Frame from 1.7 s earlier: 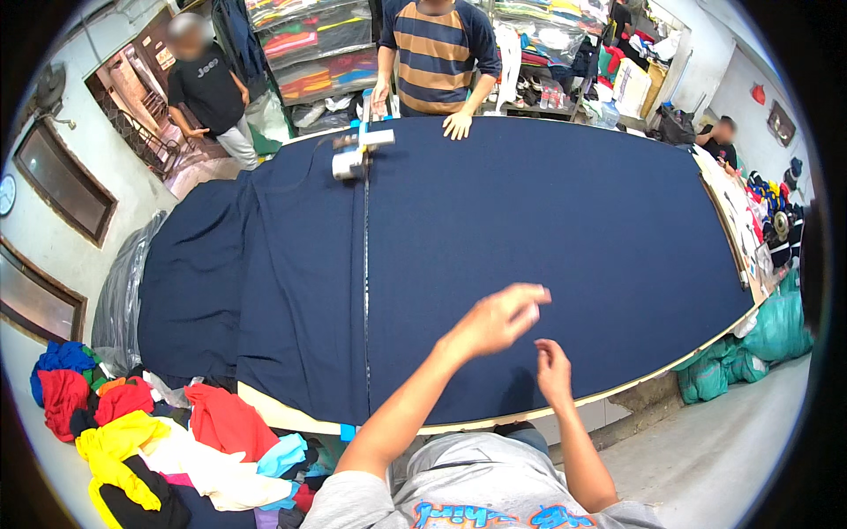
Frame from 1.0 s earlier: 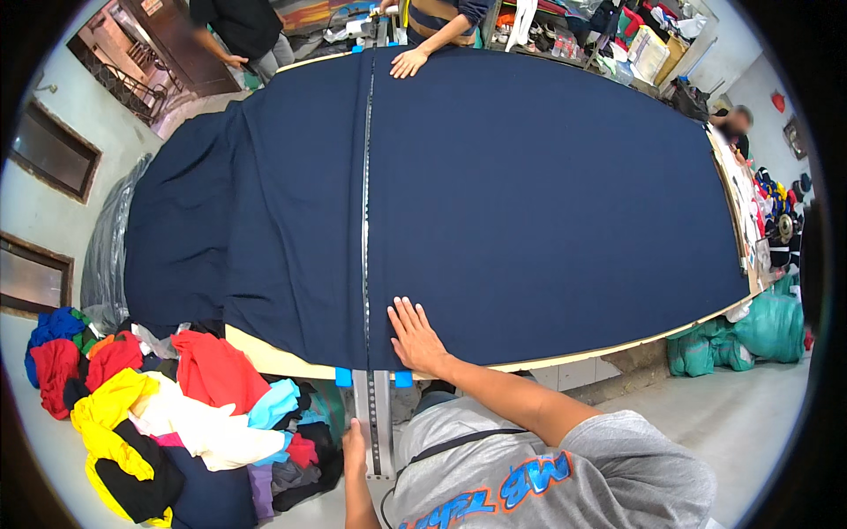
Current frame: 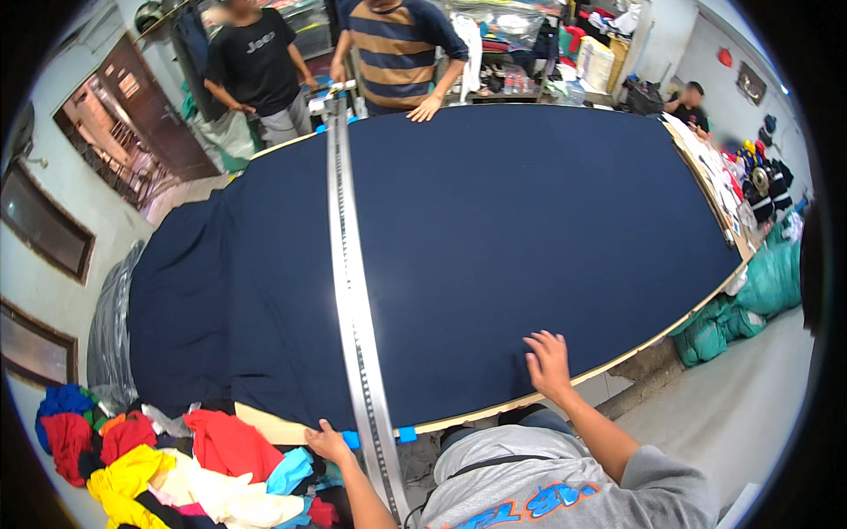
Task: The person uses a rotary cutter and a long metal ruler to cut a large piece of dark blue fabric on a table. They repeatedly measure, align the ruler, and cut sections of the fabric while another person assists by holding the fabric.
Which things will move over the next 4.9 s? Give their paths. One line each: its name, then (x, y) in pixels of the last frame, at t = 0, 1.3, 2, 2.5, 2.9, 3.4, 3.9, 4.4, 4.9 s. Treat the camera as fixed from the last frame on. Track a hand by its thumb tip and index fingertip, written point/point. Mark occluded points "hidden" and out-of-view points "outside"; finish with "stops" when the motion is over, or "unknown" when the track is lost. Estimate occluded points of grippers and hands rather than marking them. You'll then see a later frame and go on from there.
dark blue fabric: (258, 284) (651, 148) (708, 193) (701, 200) (717, 190) (733, 201) (718, 207) (691, 216) (717, 209)
long brown bar with white-wrapped ends: (705, 192) (705, 192) (705, 192) (714, 204) (726, 206) (732, 201) stops
left hand: (326, 417)/(311, 424) (731, 190)/(716, 180) (718, 238)/(716, 250) (719, 247)/(705, 252) (738, 236)/(726, 239) (742, 240)/(741, 247) (729, 245)/(724, 250) (690, 264)/(684, 269) (720, 272)/(704, 271)
right hand: (535, 360)/(534, 344) (677, 385)/(671, 383) (734, 288)/(734, 285) (722, 254)/(726, 243) (734, 255)/(736, 241) (740, 245)/(734, 254) (760, 232)/(756, 232) (743, 257)/(739, 260) (749, 237)/(744, 238)

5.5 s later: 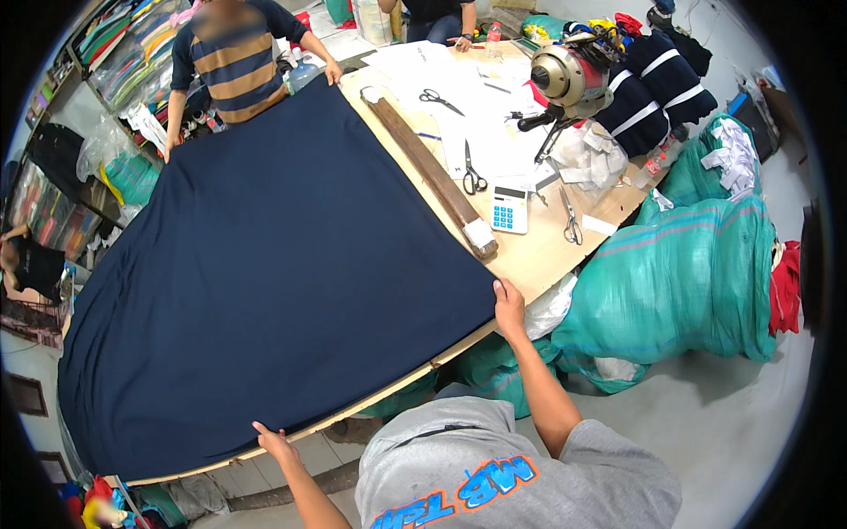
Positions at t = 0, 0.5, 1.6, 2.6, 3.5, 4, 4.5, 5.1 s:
dark blue fabric: (285, 271) (290, 273) (291, 280) (269, 292) stops
long brown bar with white-wrapped ends: (431, 172) (431, 172) (431, 172) (431, 172) (431, 172) (432, 162) (438, 169) (413, 153)
left hand: (251, 423)/(268, 424) (264, 422)/(275, 425) (265, 430)/(281, 433) (303, 369)/(285, 366) (456, 271)/(445, 247) (457, 309)/(457, 305) (382, 379)/(367, 359) (382, 381)/(368, 361)
right hand: (498, 282)/(495, 283) (503, 290)/(505, 291) (503, 292)/(510, 294) (486, 220)/(487, 216) unknown

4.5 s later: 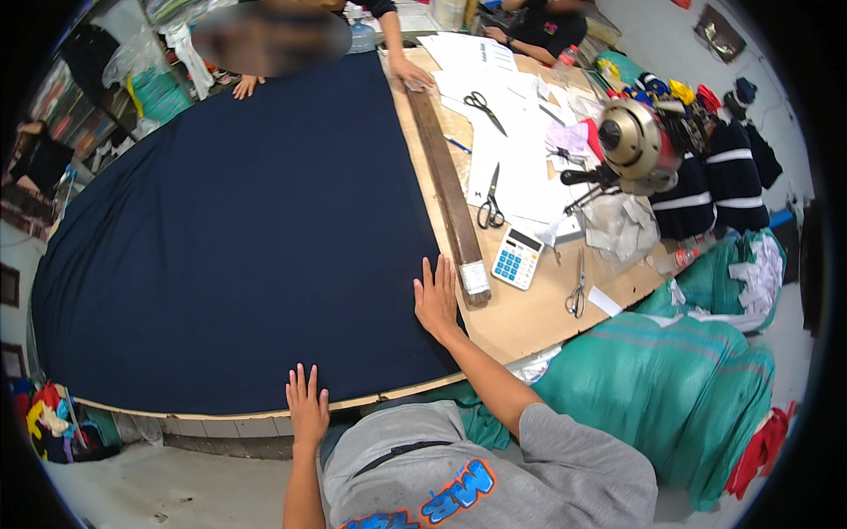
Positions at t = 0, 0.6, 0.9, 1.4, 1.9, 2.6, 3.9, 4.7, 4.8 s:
dark blue fabric: (251, 245) (251, 245) (251, 245) (251, 245) (251, 245) (251, 245) (101, 301) (85, 314) (86, 315)
long brown bar with white-wrapped ends: (446, 185) (422, 161) (396, 176) (195, 220) stops
left hand: (324, 391)/(313, 367) (324, 393)/(315, 370) (320, 393)/(314, 372) (248, 428)/(252, 420) (131, 484)/(136, 471) unknown
right hand: (412, 280)/(421, 254) (449, 258)/(471, 227) (417, 264)/(433, 230) (329, 329)/(327, 310) (200, 367)/(192, 348) (220, 365)/(209, 342) (138, 378)/(143, 384) (141, 400)/(147, 400) (141, 400)/(148, 400)

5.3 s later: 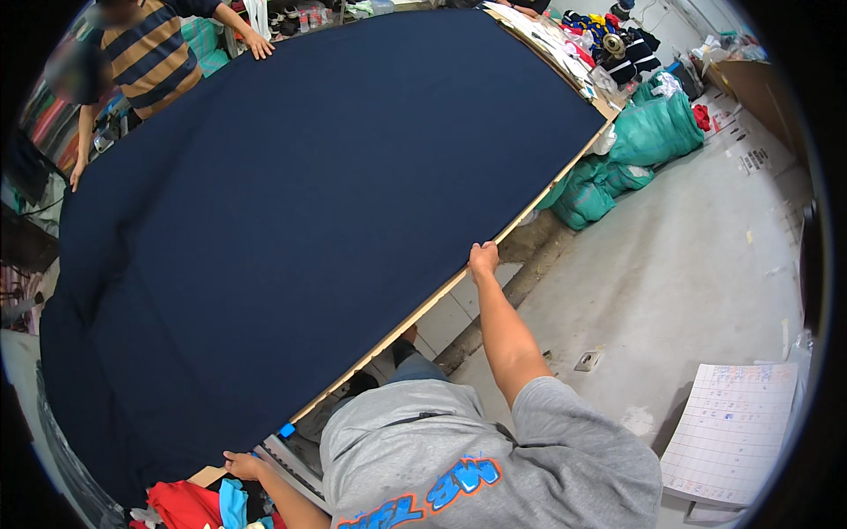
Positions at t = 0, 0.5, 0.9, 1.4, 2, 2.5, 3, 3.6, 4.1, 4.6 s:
dark blue fabric: (304, 212) (306, 212) (321, 200) (366, 190) (316, 196) (246, 235) stops
left hand: (221, 450)/(230, 457) (215, 449)/(223, 459) (215, 447)/(214, 453) (267, 403)/(257, 395) (310, 386)/(293, 377) (310, 371)/(306, 369) (319, 347)/(318, 350) (325, 359)/(311, 343) (302, 362)/(313, 364) (301, 367)/(310, 366)
right hand: (477, 244)/(481, 247) (474, 248)/(480, 249) (478, 230)/(485, 237) (522, 195)/(526, 203) (501, 171)/(510, 162) (499, 213)/(516, 206) (379, 302)/(375, 290) (440, 322)/(437, 319) (427, 338)/(427, 338) (426, 327)/(426, 332)

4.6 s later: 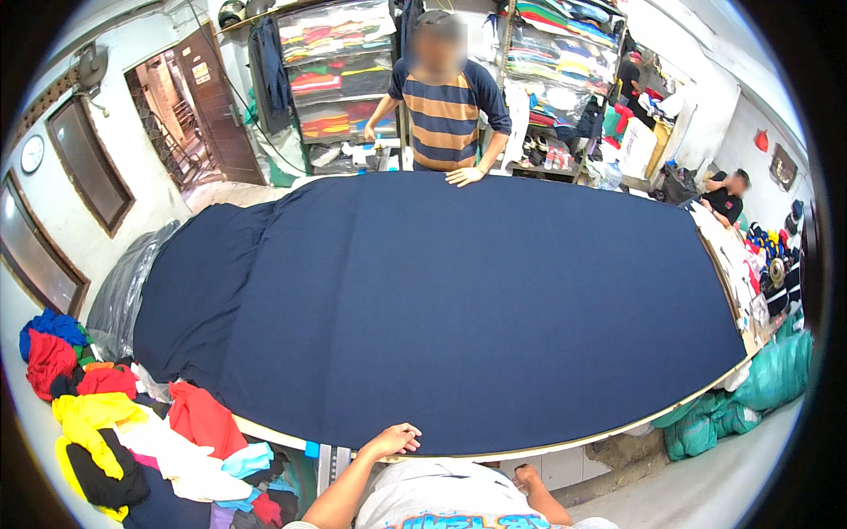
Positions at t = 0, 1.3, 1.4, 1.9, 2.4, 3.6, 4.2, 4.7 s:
dark blue fabric: (430, 311) (430, 311) (430, 311) (430, 311) (430, 311) (285, 292) (396, 244) (561, 270)
long metal ruler rail: (331, 469) (331, 469) (331, 469) (331, 469) (355, 349) (756, 376) stops
rotary cutter with blue handle: (367, 156) (323, 453) (325, 405) (331, 214) (331, 214) (331, 214) hidden hidden
left hand: (414, 432)/(420, 436) (313, 501)/(313, 497) (323, 454)/(319, 446) (490, 361)/(505, 347) (319, 499)/(325, 507) (302, 419)/(292, 423) (411, 358)/(392, 366) (567, 332)/(549, 343)
right hand: (515, 471)/(511, 475) (531, 463)/(532, 471) (535, 461)/(532, 470) (600, 428)/(605, 422) (380, 418)/(382, 393) (421, 438)/(416, 414) (635, 436)/(631, 431) (650, 488)/(646, 486)

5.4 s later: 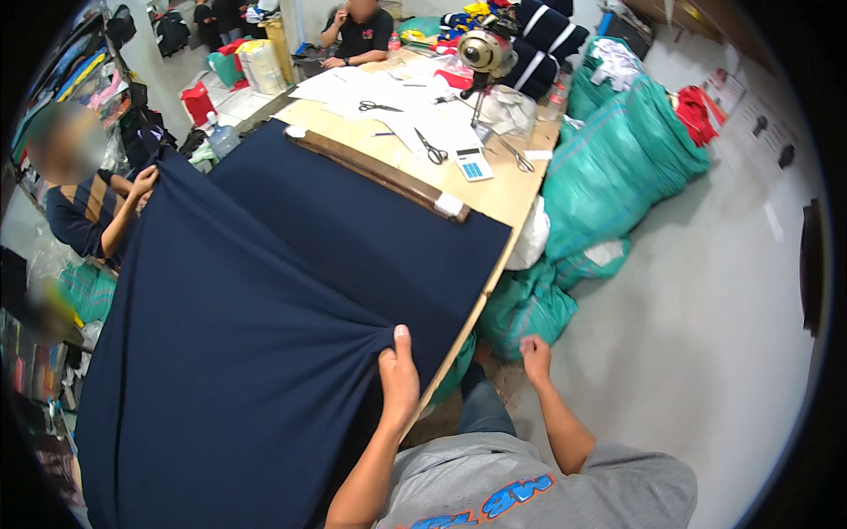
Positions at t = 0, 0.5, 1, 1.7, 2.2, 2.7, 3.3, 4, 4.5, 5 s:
dark blue fabric: (225, 350) (267, 275) (300, 200) (271, 308) (257, 288) (285, 299) (316, 260) (334, 266) (325, 274) (339, 272)
long brown bar with white-wrapped ends: (377, 171) (371, 163) (398, 132) (414, 137) stops
left hand: (391, 328)/(403, 359) (346, 373)/(352, 384) (379, 320)/(391, 338) (336, 367)/(336, 359) (312, 429)/(313, 423) (354, 370)/(346, 373) (355, 435)/(367, 431) (328, 457)/(321, 440) (356, 449)/(361, 447) (345, 466)/(351, 460)
right hand: (526, 341)/(519, 342) (425, 224)/(417, 196) (448, 198)/(440, 178) (453, 234)/(443, 234) (448, 228)/(450, 222) (473, 238)/(475, 229) (495, 200)/(494, 203) (495, 174)/(490, 174) (492, 221)/(493, 223) (500, 219)/(502, 219)

